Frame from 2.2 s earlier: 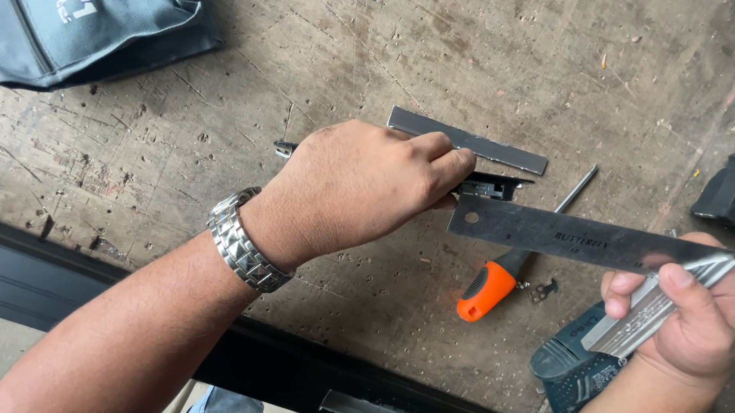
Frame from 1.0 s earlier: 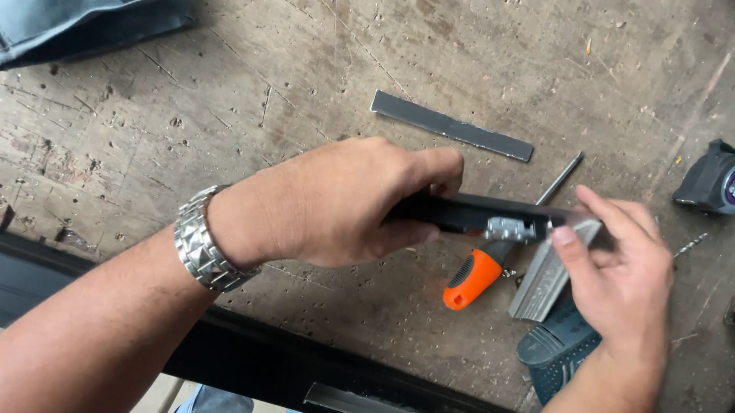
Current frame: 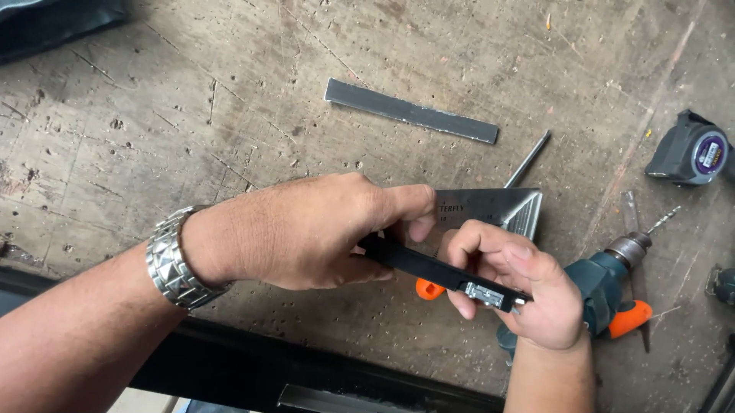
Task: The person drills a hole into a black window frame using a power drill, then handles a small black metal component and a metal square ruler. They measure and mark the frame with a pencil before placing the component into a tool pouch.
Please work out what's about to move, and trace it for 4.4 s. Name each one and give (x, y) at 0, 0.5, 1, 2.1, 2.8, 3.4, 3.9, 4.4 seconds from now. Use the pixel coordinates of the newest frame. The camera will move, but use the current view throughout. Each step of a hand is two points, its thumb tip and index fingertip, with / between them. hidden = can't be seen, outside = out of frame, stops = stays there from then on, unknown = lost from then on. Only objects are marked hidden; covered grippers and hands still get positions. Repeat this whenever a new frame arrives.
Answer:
black metal window latch: (402, 258) (401, 270) (427, 272) (418, 220) (362, 158) (374, 150) stops
steel try square ruler: (462, 206) (462, 206) (462, 206) (462, 206) (502, 203) (510, 198) stops
left hand: (387, 278)/(412, 245) (385, 302)/(388, 279) (414, 279)/(391, 275) (401, 240)/(376, 235) (361, 175)/(356, 166) (374, 167)/(350, 146) stops
right hand: (512, 250)/(461, 279) (536, 259)/(471, 285) (528, 254)/(472, 282) (597, 218)/(537, 216) (550, 231)/(572, 200) (562, 226)/(589, 197) stops

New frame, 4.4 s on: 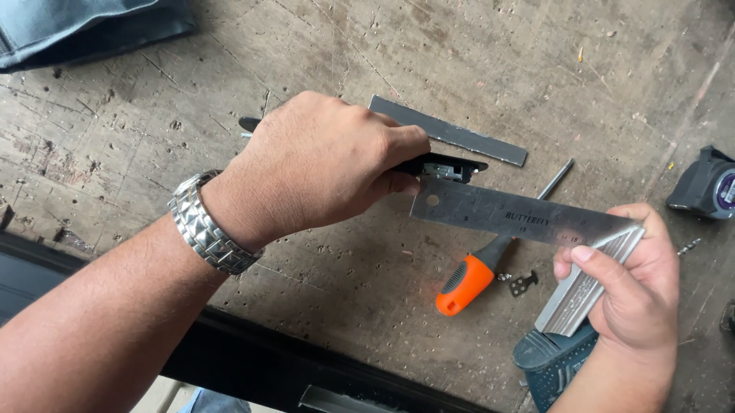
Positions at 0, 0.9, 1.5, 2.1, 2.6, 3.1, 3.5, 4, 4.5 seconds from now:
black metal window latch: (409, 165) (411, 168) (410, 168) (411, 165) (407, 163) (402, 238) (403, 229) (419, 225) (416, 226)
steel try square ruler: (537, 221) (538, 223) (538, 222) (539, 222) (541, 225) (421, 290) (421, 265) stops
left hand: (410, 181)/(385, 161) (411, 183)/(385, 161) (410, 183)/(385, 161) (410, 183)/(384, 161) (404, 176)/(390, 155) (419, 267)/(446, 259) (420, 255)/(439, 250) (430, 255)/(466, 226) (428, 255)/(456, 237)
right hand: (580, 251)/(608, 225) (582, 252)/(611, 226) (581, 252)/(611, 224) (581, 252)/(609, 227) (585, 258)/(614, 232) (503, 274)/(505, 270) (494, 261)/(511, 257) (502, 264)/(523, 257) (500, 260)/(522, 254)

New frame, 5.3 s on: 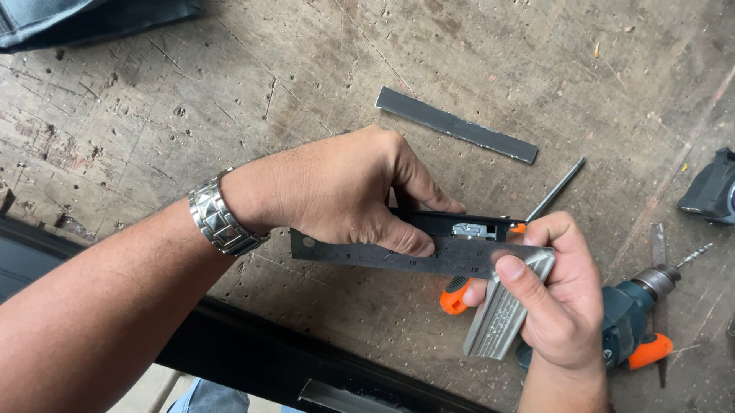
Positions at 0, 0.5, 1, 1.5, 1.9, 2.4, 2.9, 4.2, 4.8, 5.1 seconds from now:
left hand: (425, 258)/(466, 226) (425, 255)/(457, 228) (424, 255)/(457, 227) (424, 254)/(453, 229) (423, 255)/(453, 229) (424, 256)/(455, 225) (424, 254)/(450, 229) (427, 254)/(459, 220) stops

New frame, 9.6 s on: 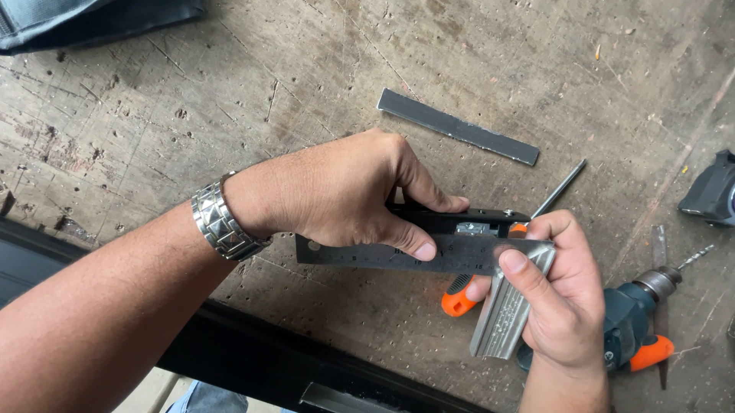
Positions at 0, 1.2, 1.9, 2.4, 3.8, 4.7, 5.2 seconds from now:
black metal window latch: (413, 216) (412, 214) (426, 216) stops
left hand: (429, 260)/(462, 219) (427, 261)/(463, 219) (422, 241)/(423, 223) (422, 245)/(412, 225) (418, 243)/(397, 219) (419, 242)/(394, 221) (428, 246)/(382, 223)

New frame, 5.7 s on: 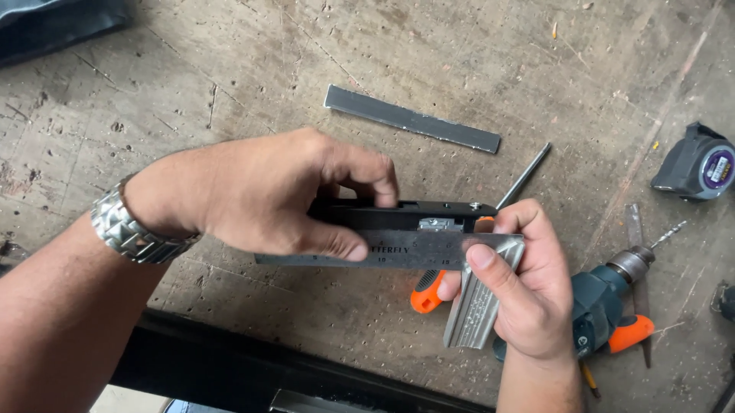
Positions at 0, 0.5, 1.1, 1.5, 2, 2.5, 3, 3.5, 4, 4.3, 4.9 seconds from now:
black metal window latch: (373, 215) (387, 187) (393, 211) (396, 222) (397, 226) (390, 235) stops
steel try square ruler: (397, 249) (404, 250) (401, 291) (407, 284) (409, 291) (401, 276) (409, 266) stops
left hand: (366, 256)/(373, 232) (373, 222)/(319, 203) (380, 240)/(321, 218) (383, 249)/(361, 237) (384, 247)/(439, 226) (372, 252)/(431, 240) (372, 249)/(429, 231) stops
right hand: (478, 250)/(502, 243) (490, 249)/(509, 240) (491, 280)/(529, 169) (496, 276)/(504, 181) (498, 277)/(514, 173) (481, 267)/(487, 183) (496, 263)/(496, 185) stops

